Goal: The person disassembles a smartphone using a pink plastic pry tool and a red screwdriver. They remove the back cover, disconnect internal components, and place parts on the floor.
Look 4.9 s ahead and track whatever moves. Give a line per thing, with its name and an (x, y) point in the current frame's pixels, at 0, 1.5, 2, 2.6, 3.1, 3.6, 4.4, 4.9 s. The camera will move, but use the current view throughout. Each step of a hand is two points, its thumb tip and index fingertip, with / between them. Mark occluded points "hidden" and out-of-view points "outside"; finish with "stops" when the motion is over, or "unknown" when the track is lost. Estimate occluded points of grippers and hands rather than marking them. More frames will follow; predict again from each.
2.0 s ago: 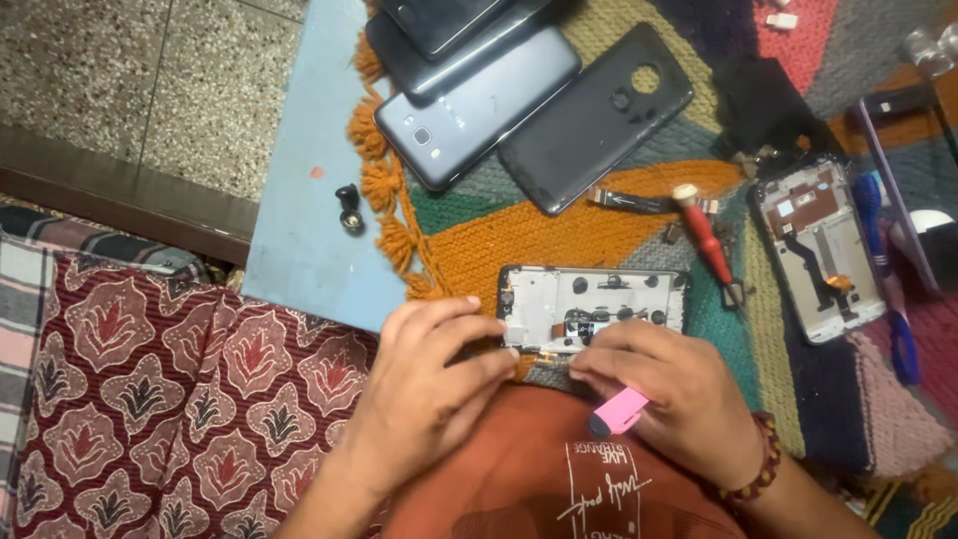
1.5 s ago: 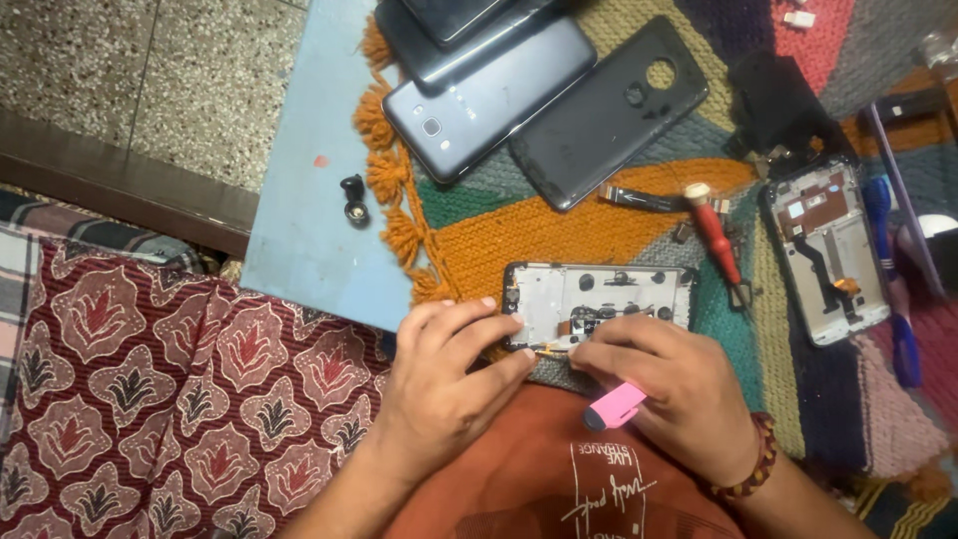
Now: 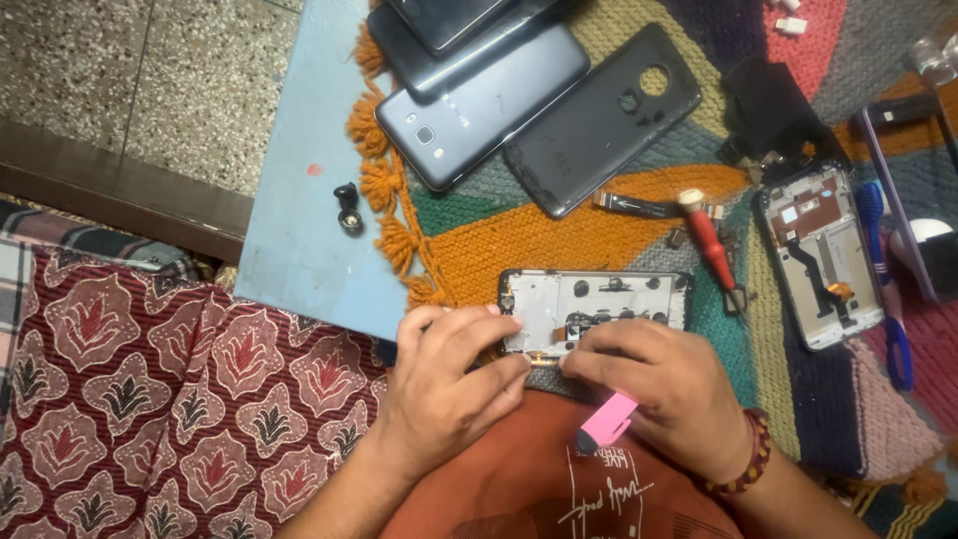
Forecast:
pink utility knife: (611, 418) (664, 357) (666, 352) stops
right hand: (584, 387)/(572, 362) (597, 369)/(606, 354) stops

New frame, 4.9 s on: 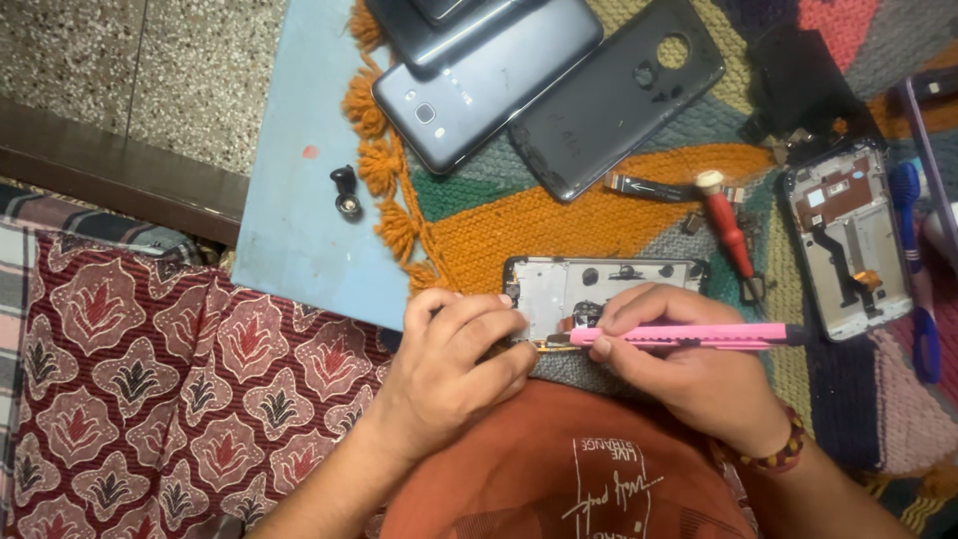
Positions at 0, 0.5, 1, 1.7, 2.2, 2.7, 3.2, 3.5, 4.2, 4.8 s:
pink utility knife: (677, 335) (679, 334) (678, 352) (677, 395) (680, 377) (680, 367) (680, 364) (679, 366) (681, 364) (811, 341)
right hand: (602, 350)/(612, 338) (603, 348)/(614, 340) (603, 359)/(610, 350) (597, 388)/(608, 382) (606, 372)/(614, 366) (607, 367)/(614, 358) (611, 368)/(612, 360) (606, 362)/(614, 355) (610, 359)/(613, 353) (720, 324)/(743, 298)

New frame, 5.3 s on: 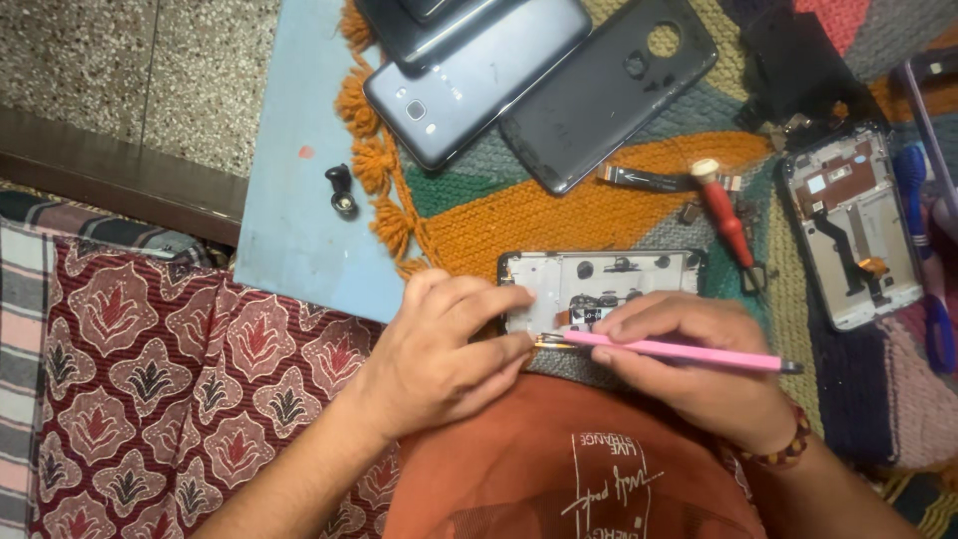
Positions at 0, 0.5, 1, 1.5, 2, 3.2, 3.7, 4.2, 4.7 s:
pink utility knife: (674, 350) (682, 352) (849, 357) (864, 386) (837, 395) (802, 350) (700, 366) (698, 341) (698, 345)
opened smartphone with silver inner plate: (599, 295) (600, 295) (600, 295) (597, 295) (601, 299) (597, 278) (590, 277) stops
left hand: (521, 360)/(526, 339) (525, 365)/(536, 335) (527, 357)/(540, 330) (521, 354)/(544, 281) (526, 373)/(543, 277) (554, 326)/(555, 279) (551, 323)/(556, 285) (540, 322)/(557, 303) (549, 319)/(563, 290)
right hand: (608, 359)/(613, 342) (614, 354)/(626, 344) (763, 322)/(781, 317) (794, 329)/(804, 312) (785, 394)/(780, 340) (696, 304)/(739, 287) (619, 338)/(623, 317) (601, 318)/(661, 333) (597, 325)/(660, 333)

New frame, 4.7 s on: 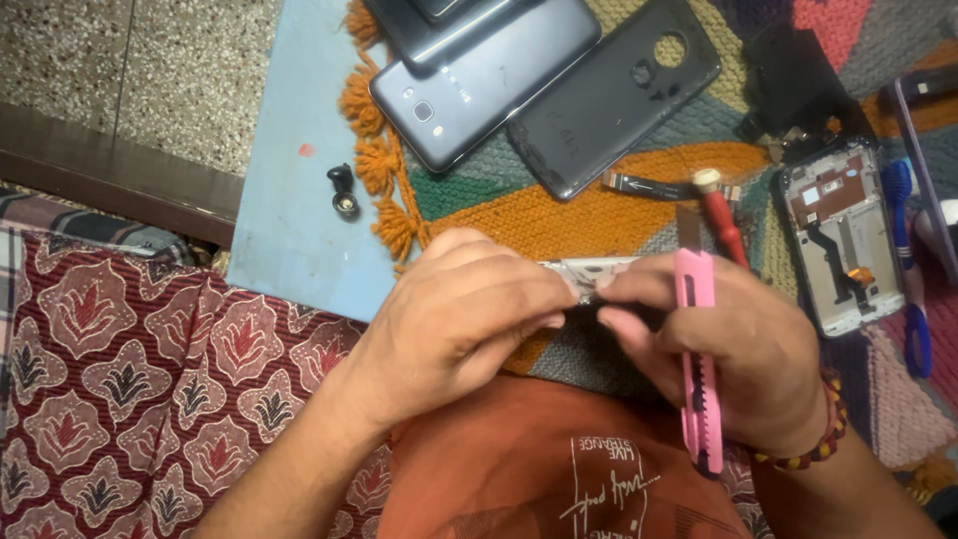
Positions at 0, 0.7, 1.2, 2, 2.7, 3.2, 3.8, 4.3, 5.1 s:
pink utility knife: (698, 352) (735, 365) (709, 330) (723, 296) (746, 384) (693, 339) (679, 340) (673, 342) (723, 266)
opened smartphone with silver inner plate: (588, 281) (594, 280) (580, 277) (576, 276) (588, 279) (559, 275) (559, 273) (556, 271) (569, 276)
left hand: (550, 324)/(566, 296) (547, 321)/(564, 299) (536, 318)/(563, 302) (546, 311)/(563, 297) (561, 323)/(553, 297) (561, 326)/(547, 291) (557, 325)/(549, 296) (542, 323)/(557, 307) (547, 328)/(568, 304)
right hand: (597, 330)/(661, 339) (620, 358)/(683, 369) (605, 306)/(651, 289) (613, 275)/(627, 253) (632, 297)/(621, 276) (586, 303)/(585, 281) (575, 314)/(583, 289) (580, 316)/(586, 288) (593, 297)/(594, 283)

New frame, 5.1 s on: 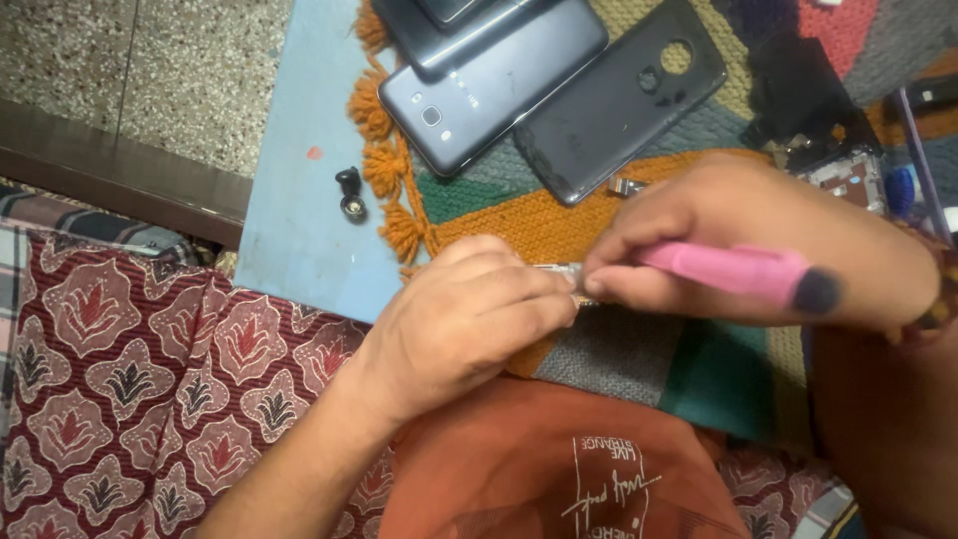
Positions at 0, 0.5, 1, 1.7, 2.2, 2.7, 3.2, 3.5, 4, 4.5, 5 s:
pink utility knife: (726, 271) (724, 311) (700, 323) (753, 289) (773, 375) (705, 371) (622, 366) (604, 381) (838, 407) (676, 391) (679, 388)
opened smartphone with silver inner plate: (573, 280) (579, 282) (579, 280) (590, 284) (598, 284) (590, 283) (579, 283) (572, 280) (613, 280) stops
right hand: (597, 301)/(598, 287) (622, 319)/(612, 293) (612, 317)/(618, 290) (637, 287)/(622, 266) (645, 320)/(645, 281) (628, 322)/(633, 290) (643, 331)/(630, 309) (644, 324)/(627, 307) (674, 297)/(673, 262) (634, 319)/(606, 290) (631, 318)/(605, 287)

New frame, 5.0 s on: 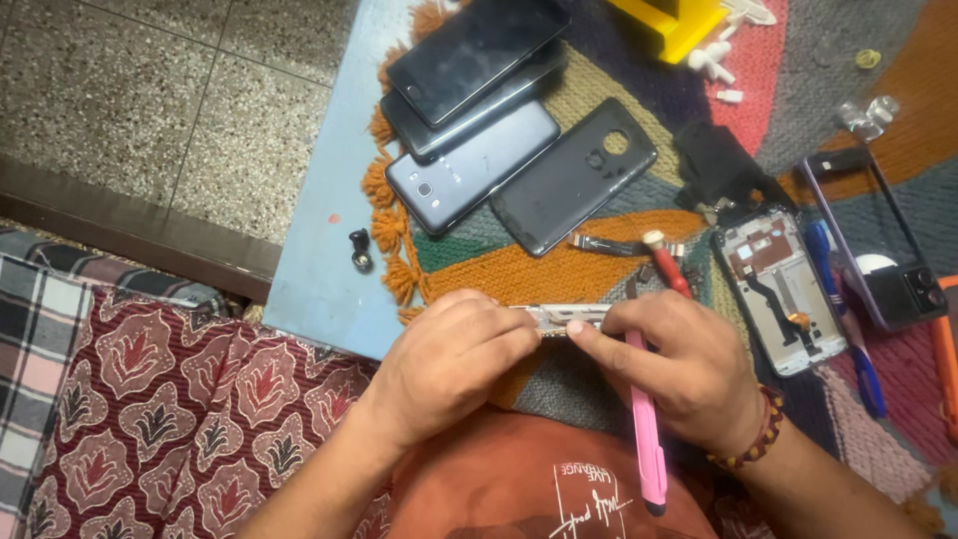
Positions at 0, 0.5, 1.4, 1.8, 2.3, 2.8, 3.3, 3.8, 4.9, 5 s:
pink utility knife: (645, 419) hidden hidden (652, 353) (559, 323) (578, 319) (686, 294) (703, 294) (666, 444) (668, 446)
opened smartphone with silver inner plate: (575, 319) (591, 326) (592, 321) (568, 320) (553, 320) (539, 320) (558, 294) (585, 324) (600, 347) (605, 347)
left hand: (517, 361)/(533, 333) (514, 362)/(532, 342) (530, 356)/(529, 341) (530, 355)/(531, 339) (528, 349)/(532, 332) (539, 345)/(520, 318) (578, 326)/(530, 229) (592, 394)/(571, 283) (580, 396)/(598, 356) (580, 399)/(598, 359)
right hand: (603, 358)/(574, 328) (641, 484)/(639, 440) (711, 418)/(703, 381) (608, 327)/(597, 305) (587, 335)/(563, 320) (583, 343)/(571, 327) (589, 350)/(593, 327) (606, 334)/(611, 321) (625, 380)/(624, 357) (624, 380)/(625, 360)

